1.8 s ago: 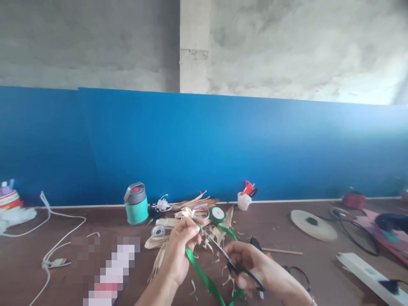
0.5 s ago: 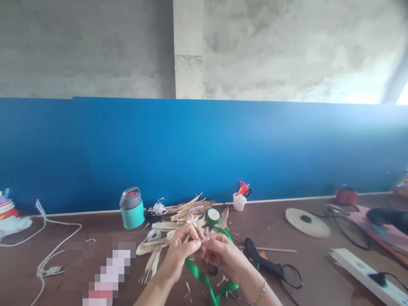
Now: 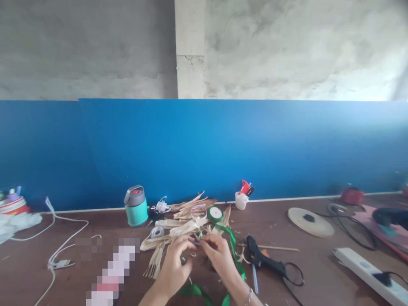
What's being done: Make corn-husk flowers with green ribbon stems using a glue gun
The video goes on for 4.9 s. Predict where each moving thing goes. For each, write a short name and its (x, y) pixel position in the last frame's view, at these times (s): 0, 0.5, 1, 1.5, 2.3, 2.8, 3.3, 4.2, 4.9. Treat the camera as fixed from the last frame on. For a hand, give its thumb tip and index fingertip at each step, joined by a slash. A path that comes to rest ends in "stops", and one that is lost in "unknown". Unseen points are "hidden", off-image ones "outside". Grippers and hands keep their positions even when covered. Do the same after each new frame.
black glue gun: (262, 258) (262, 258) (262, 258) (262, 258) (262, 258) (257, 254) (216, 254) (210, 257) (211, 258)
corn-husk flower with green stem: (196, 235) (189, 246) (189, 245) (190, 246) (185, 240) stops
green ribbon trailing from its spool: (233, 276) (233, 276) (233, 276) (233, 276) (234, 281) (210, 292) stops
left hand: (191, 258)/(197, 254) (193, 247)/(194, 249) (194, 247)/(194, 252) (194, 250)/(196, 250) (187, 245)/(188, 245) (190, 245)/(190, 243) stops
right hand: (197, 240)/(198, 247) (195, 253)/(191, 258) (198, 255)/(195, 256) (196, 254)/(196, 259) (224, 236)/(227, 246) (276, 265)/(262, 246) (213, 260)/(214, 256) (210, 261)/(205, 256) (211, 261)/(205, 260)

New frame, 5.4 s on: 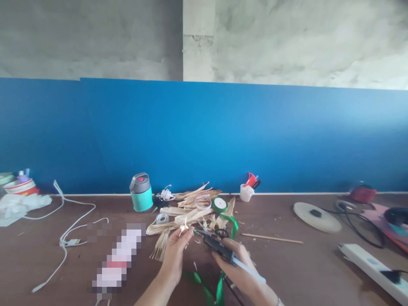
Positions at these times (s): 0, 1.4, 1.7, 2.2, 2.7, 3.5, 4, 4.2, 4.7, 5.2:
black-handled scissors: (213, 243) (213, 243) (213, 239) (213, 232) (200, 238) stops
black glue gun: (220, 248) (265, 247) stops
corn-husk flower with green stem: (187, 228) (186, 227) (182, 225) (175, 223) stops
left hand: (192, 230)/(193, 227) (192, 230)/(193, 228) (190, 228)/(189, 228) (182, 223)/(180, 224) stops
right hand: (219, 252)/(214, 250) (214, 236)/(211, 234) (221, 248)/(215, 235) (220, 238)/(212, 229) (212, 245)/(202, 239) stops

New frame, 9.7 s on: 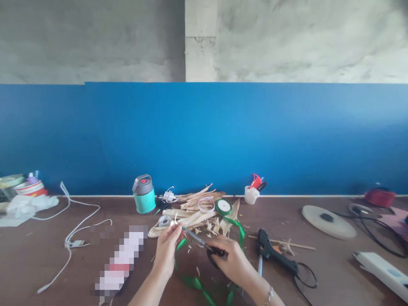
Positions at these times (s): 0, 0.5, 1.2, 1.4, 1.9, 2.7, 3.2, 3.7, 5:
black-handled scissors: (207, 246) (207, 247) (207, 247) (207, 246) (210, 243) (227, 240) (231, 239) (230, 240) (235, 238)
corn-husk flower with green stem: (176, 224) (176, 224) (176, 224) (176, 224) (175, 224) (179, 225) (181, 225) stops
left hand: (183, 226)/(182, 225) (183, 226)/(182, 226) (185, 226)/(181, 226) (184, 227)/(180, 226) (183, 227)/(180, 226) (187, 228)/(186, 227) (189, 229)/(188, 228) (191, 231)/(191, 231) (191, 232)/(191, 231)
right hand: (216, 257)/(204, 247) (215, 257)/(204, 247) (215, 256)/(205, 247) (216, 256)/(204, 248) (216, 250)/(207, 242) (235, 247)/(228, 240) (241, 250)/(235, 242) (241, 251)/(234, 244) (240, 247)/(238, 241)

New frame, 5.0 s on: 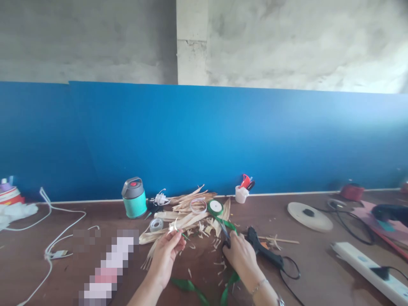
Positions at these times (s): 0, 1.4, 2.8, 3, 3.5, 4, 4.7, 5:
corn-husk flower with green stem: (175, 228) (191, 211) (188, 212) (184, 209) (189, 230) (189, 236) hidden hidden
left hand: (182, 233)/(183, 233) (198, 215)/(199, 213) (197, 214)/(195, 217) (195, 210)/(191, 214) (188, 224)/(189, 226) (178, 249)/(182, 250) (197, 240)/(208, 229) (197, 239)/(210, 235)
right hand: (231, 245)/(229, 239) (201, 220)/(200, 226) (199, 223)/(197, 225) (202, 223)/(199, 213) (212, 230)/(209, 234) (210, 241)/(207, 243) (228, 223)/(232, 225) (226, 223)/(229, 225)

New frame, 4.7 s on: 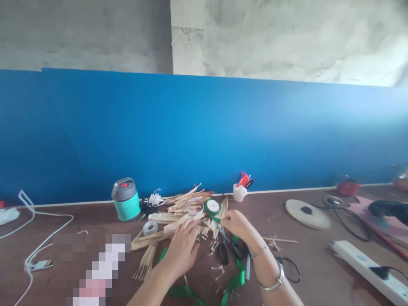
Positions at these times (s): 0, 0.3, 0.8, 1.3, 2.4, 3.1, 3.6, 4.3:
left hand: (193, 243)/(205, 231) (194, 242)/(207, 238) (196, 244)/(206, 242) (197, 227)/(199, 223) (194, 226)/(196, 229) (185, 225)/(190, 229) (201, 236)/(200, 249) (196, 229)/(199, 229)
right hand: (226, 224)/(230, 227) (224, 223)/(227, 226) (217, 226)/(216, 226) (200, 225)/(198, 228) (200, 226)/(196, 229) (206, 215)/(203, 220) (214, 227)/(210, 228) (210, 230)/(209, 234)

